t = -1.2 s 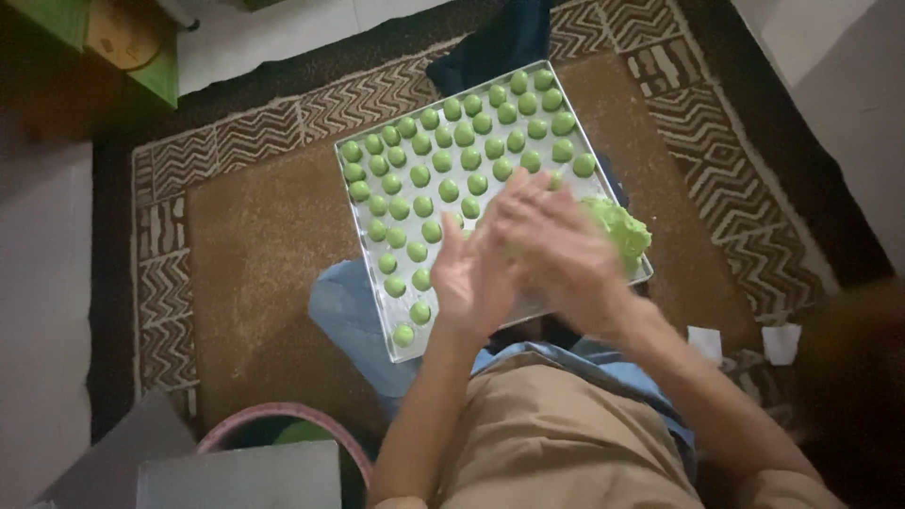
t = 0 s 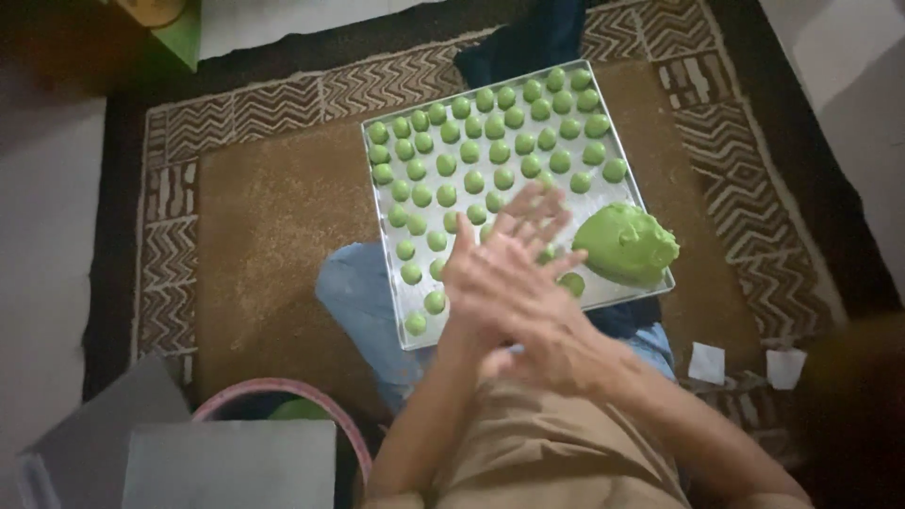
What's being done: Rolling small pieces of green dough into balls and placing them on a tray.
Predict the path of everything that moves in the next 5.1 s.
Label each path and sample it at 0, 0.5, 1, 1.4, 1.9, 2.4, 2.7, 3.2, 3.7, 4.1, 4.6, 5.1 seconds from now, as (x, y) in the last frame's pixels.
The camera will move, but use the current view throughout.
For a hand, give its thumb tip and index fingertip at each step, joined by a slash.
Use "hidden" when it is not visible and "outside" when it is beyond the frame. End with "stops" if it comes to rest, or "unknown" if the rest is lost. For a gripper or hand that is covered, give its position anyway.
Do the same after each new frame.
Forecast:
small green dough ball: hidden (475, 286) (469, 291) (464, 294) (514, 274) (626, 247) (554, 294) (548, 298) (542, 302) hidden hidden hidden
left hand: (455, 206)/(532, 178) (401, 220)/(468, 177) (423, 220)/(502, 180) (402, 212)/(465, 173) (494, 247)/(528, 239) (410, 250)/(437, 207) (386, 252)/(416, 216) (394, 261)/(420, 228) (441, 257)/(458, 221) (642, 259)/(644, 203) (654, 247)/(656, 199) (671, 258)/(684, 194)
right hand: (479, 373)/(449, 293) (484, 338)/(468, 284) (472, 346)/(457, 284) (509, 380)/(467, 310) (495, 297)/(502, 241) (619, 268)/(624, 228) (558, 303)/(550, 282) (520, 303)/(512, 298) (558, 304)/(565, 288) (652, 252)/(658, 218) (684, 250)/(696, 230) (700, 244)/(704, 215)

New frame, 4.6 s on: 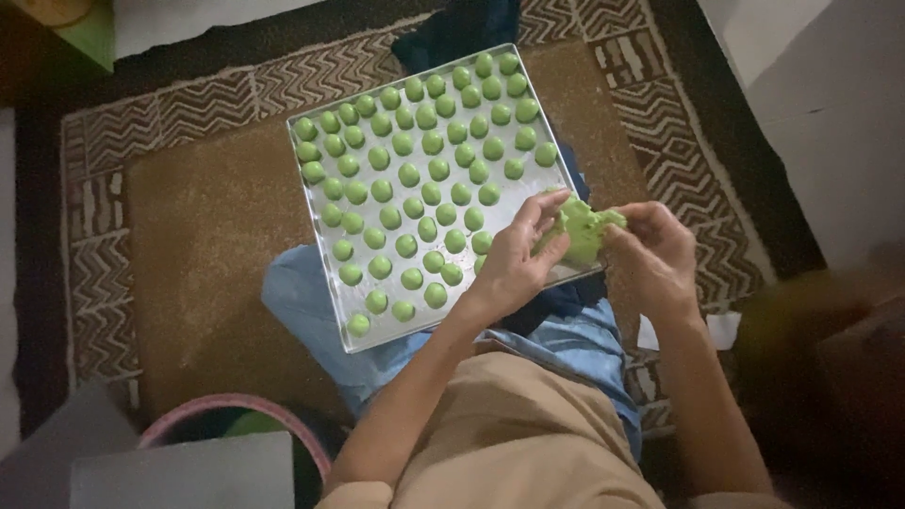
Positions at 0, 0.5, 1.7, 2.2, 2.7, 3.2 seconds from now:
small piece of green dough: (609, 222) (599, 214) (560, 213) (548, 221) (531, 224) hidden
left hand: (570, 236)/(569, 188) (582, 246)/(587, 184) (546, 216)/(557, 186) (560, 223)/(564, 205) (525, 206)/(532, 210) (464, 169)/(527, 137)
right hand: (603, 235)/(613, 215) (611, 230)/(614, 201) (546, 232)/(566, 207) (560, 218)/(558, 216) (561, 220)/(562, 217) (566, 346)/(489, 261)

